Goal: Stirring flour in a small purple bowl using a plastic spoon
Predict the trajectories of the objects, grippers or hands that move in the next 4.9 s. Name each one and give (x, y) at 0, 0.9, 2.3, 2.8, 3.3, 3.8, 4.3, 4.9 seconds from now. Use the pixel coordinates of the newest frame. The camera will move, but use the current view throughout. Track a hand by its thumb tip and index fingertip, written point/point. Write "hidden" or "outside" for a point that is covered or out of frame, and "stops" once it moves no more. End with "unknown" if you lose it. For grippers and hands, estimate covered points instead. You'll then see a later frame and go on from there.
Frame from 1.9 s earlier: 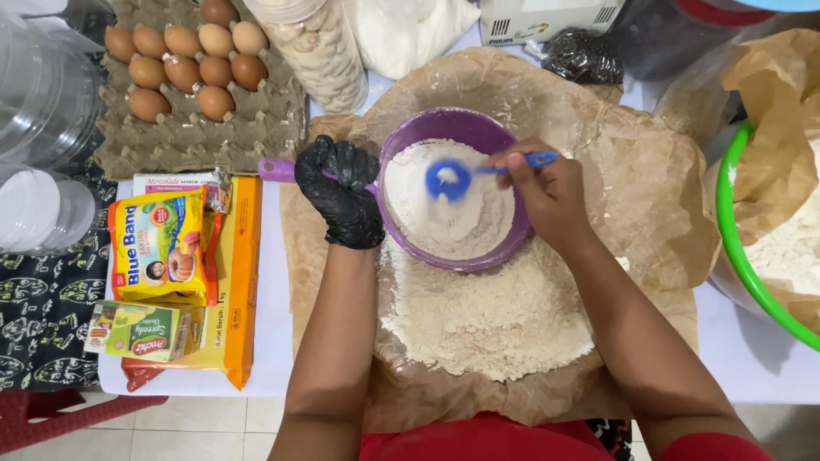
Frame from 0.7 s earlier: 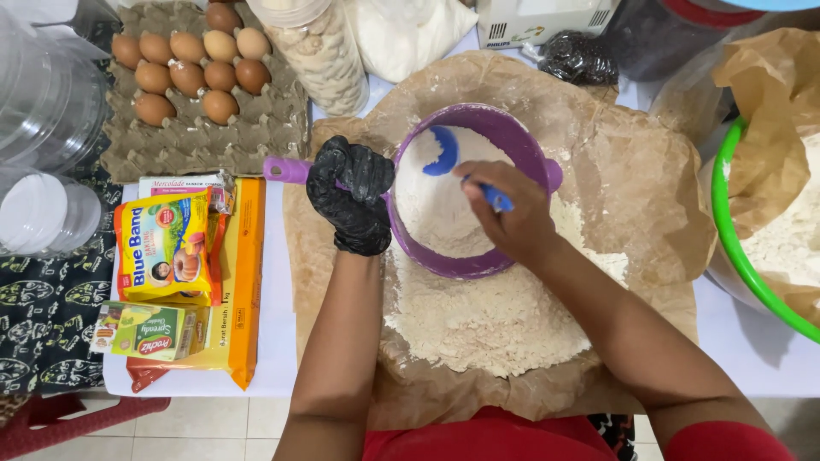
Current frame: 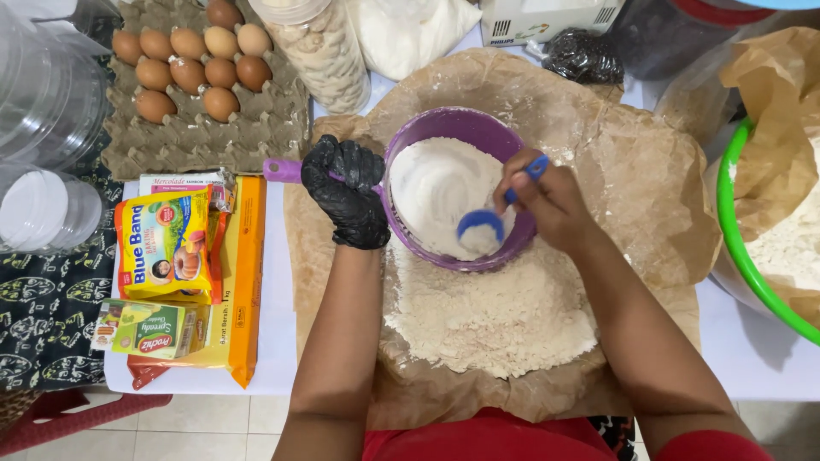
blue plastic measuring spoon: (500, 207) (503, 146) (473, 185) (476, 178) (467, 174) (489, 177) (472, 174) (478, 166)
right hand: (515, 177)/(501, 190) (531, 146)/(527, 146) (491, 194)/(479, 199) (519, 164)/(496, 170) (500, 155)/(487, 163) (522, 143)/(507, 157) (495, 163)/(483, 171) (500, 157)/(490, 166)

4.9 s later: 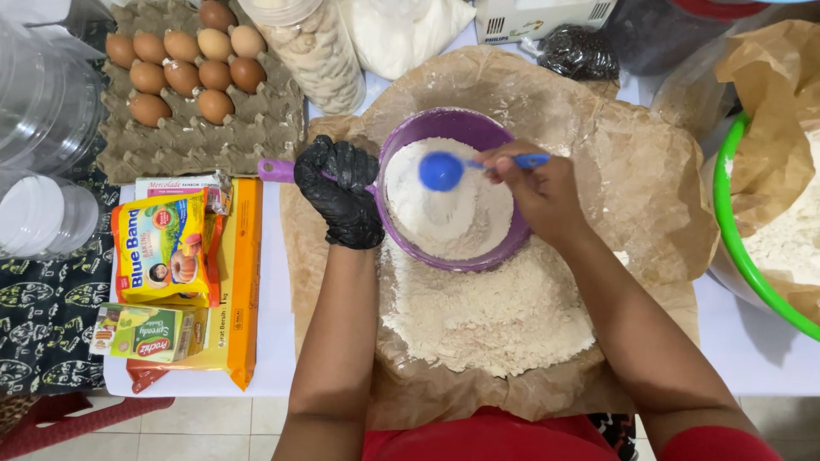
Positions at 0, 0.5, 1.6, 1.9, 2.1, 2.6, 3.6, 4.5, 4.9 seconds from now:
blue plastic measuring spoon: (475, 165) (481, 189) (488, 174) (493, 157) (490, 154) (448, 182) (456, 232) (483, 165) (491, 151)
right hand: (497, 157)/(487, 165) (501, 159)/(490, 174) (512, 155)/(499, 165) (534, 146)/(508, 157) (528, 151)/(503, 160) (477, 182)/(455, 187) (462, 227)/(461, 234) (530, 152)/(508, 166) (512, 172)/(498, 175)

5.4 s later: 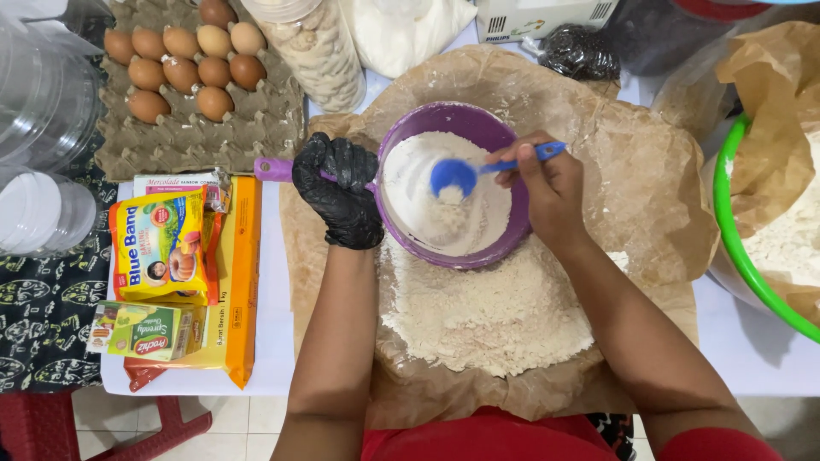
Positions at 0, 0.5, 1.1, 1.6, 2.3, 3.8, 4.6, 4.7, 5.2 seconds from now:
blue plastic measuring spoon: (487, 169) (480, 172) (495, 178) (478, 152) (481, 149) (480, 157) (484, 214) (477, 222) (445, 199)
right hand: (526, 145)/(506, 163) (514, 153)/(498, 166) (513, 159)/(502, 172) (490, 171)/(484, 173) (519, 158)/(523, 153) (499, 167)/(512, 172) (479, 211)/(479, 210) (467, 218)/(468, 220) (466, 188)/(454, 196)

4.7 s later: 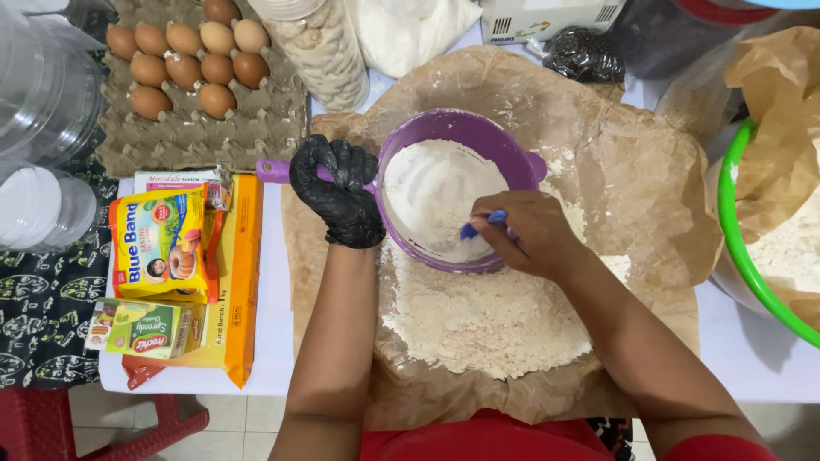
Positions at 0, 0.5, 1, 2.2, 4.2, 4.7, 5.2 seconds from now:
purple plastic sieve bowl with handle: (452, 190) (462, 189) (457, 188) (467, 195) stops
blue plastic measuring spoon: (482, 224) (449, 201) (488, 151) (478, 166) hidden hidden (756, 77)
left hand: (312, 145)/(331, 174) (313, 147)/(339, 179) (313, 144)/(337, 175) (336, 159)/(351, 193) (317, 147)/(342, 175) (320, 147)/(342, 177) (325, 144)/(340, 174)
right hand: (472, 220)/(473, 222) (471, 190)/(459, 198) (493, 173)/(488, 177) (510, 172)/(508, 174) unknown

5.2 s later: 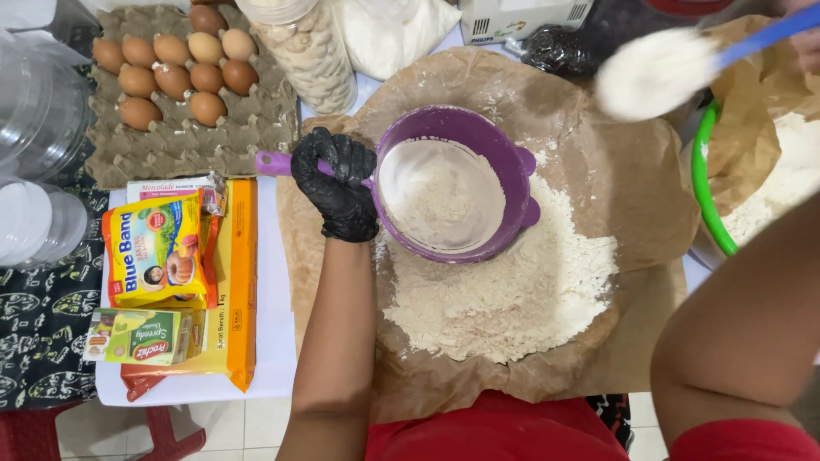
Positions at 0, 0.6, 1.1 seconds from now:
blue plastic measuring spoon: (711, 61) (469, 135) (473, 146)
right hand: (782, 11)/(738, 27) (483, 163)/(471, 162) (519, 113)/(504, 134)

